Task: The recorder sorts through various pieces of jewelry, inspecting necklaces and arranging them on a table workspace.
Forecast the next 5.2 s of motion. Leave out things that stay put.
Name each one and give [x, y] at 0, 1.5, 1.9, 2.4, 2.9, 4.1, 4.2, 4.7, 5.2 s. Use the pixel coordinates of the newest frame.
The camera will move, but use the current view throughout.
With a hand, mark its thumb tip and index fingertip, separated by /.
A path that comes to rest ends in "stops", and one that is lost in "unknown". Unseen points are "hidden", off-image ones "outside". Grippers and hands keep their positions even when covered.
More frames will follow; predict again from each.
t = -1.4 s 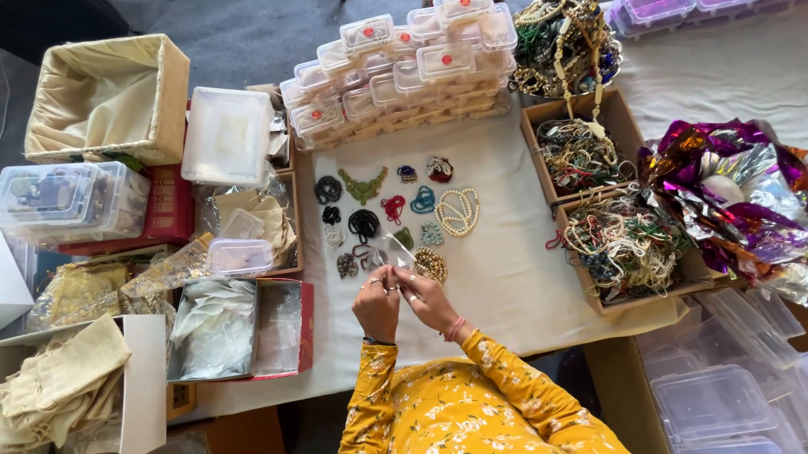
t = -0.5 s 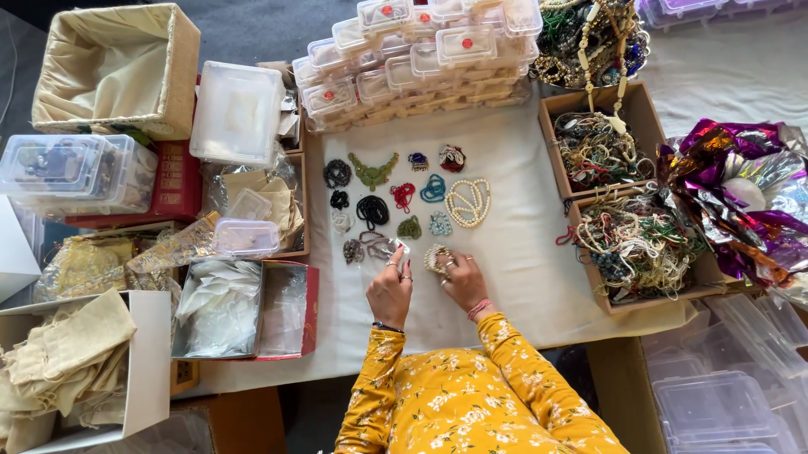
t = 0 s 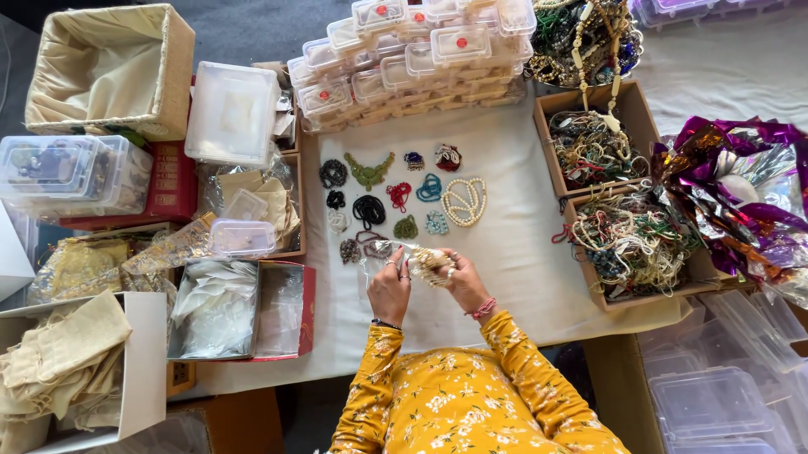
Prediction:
gold and white bead necklace: [432, 265] [430, 268] [407, 279] [410, 260] [413, 269] [430, 261] [427, 260] [426, 258] [429, 268]
small clear plastic bag: [394, 256] [425, 261] [406, 277] [411, 257] [413, 267] [425, 257] [426, 256] [424, 255] [428, 266]
left hand: [405, 262]/[399, 247] [404, 258]/[387, 242] [387, 271]/[407, 258] [382, 258]/[396, 235] [390, 267]/[407, 238] [386, 263]/[390, 247] [397, 267]/[401, 252] [396, 259]/[400, 258] [410, 265]/[417, 257]
right hand: [441, 267]/[436, 251] [454, 256]/[433, 249] [405, 268]/[396, 257] [455, 250]/[442, 243] [440, 248]/[430, 245] [451, 247]/[439, 242] [447, 249]/[435, 245] [456, 241]/[447, 243] [444, 253]/[438, 252]

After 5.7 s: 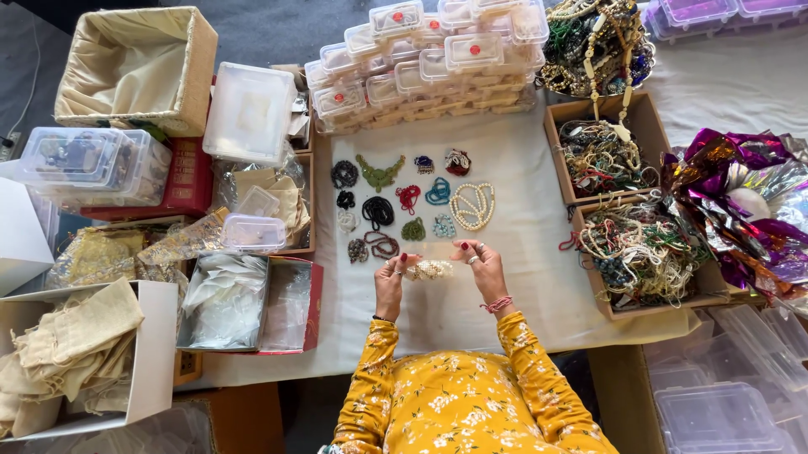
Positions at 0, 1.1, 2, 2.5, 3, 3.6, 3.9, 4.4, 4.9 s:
gold and white bead necklace: [431, 270] [431, 260] [430, 287] [435, 267] [425, 269] [423, 292] [425, 300] [417, 293] [450, 274]
small clear plastic bag: [432, 264] [431, 257] [431, 282] [435, 266] [425, 269] [424, 289] [426, 297] [417, 290] [451, 271]
left hand: [403, 256]/[416, 258] [415, 264]/[410, 250] [406, 258]/[408, 262] [409, 258]/[410, 261] [408, 259]/[409, 261] [413, 257]/[413, 252] [417, 260]/[416, 263] [409, 249]/[405, 248] [294, 208]/[282, 203]
right hand: [467, 244]/[457, 245] [454, 259]/[453, 249] [458, 266]/[454, 263] [460, 267]/[457, 265] [434, 274]/[430, 255] [435, 290]/[429, 275] [429, 300]/[428, 278] [423, 291]/[412, 278] [460, 269]/[452, 266]

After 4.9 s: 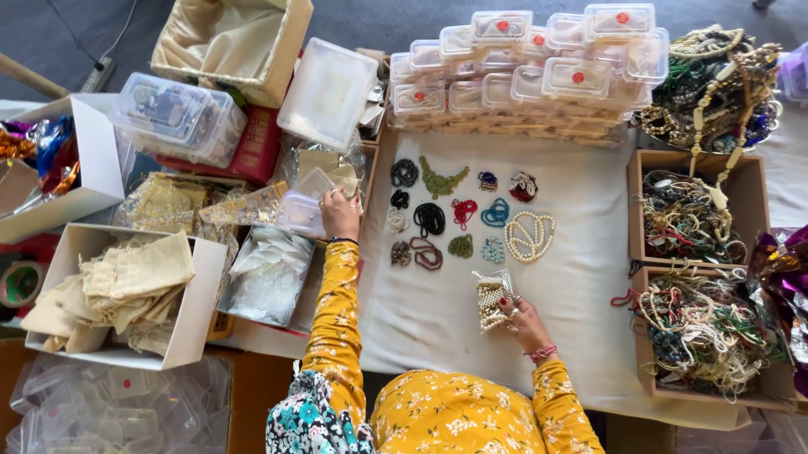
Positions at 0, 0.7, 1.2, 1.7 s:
gold and white bead necklace: [492, 303] [496, 304] [512, 299] [499, 308]
small clear plastic bag: [494, 299] [498, 301] [514, 296] [500, 304]
beige cloth pouch: [328, 175] [412, 245] [449, 289] [449, 290]
left hand: [354, 199]/[344, 191] [438, 262]/[435, 262] [466, 291]/[459, 291] [469, 288]/[467, 284]
right hand: [504, 301]/[496, 294] [507, 302]/[500, 294] [520, 299]/[519, 289] [500, 312]/[506, 291]

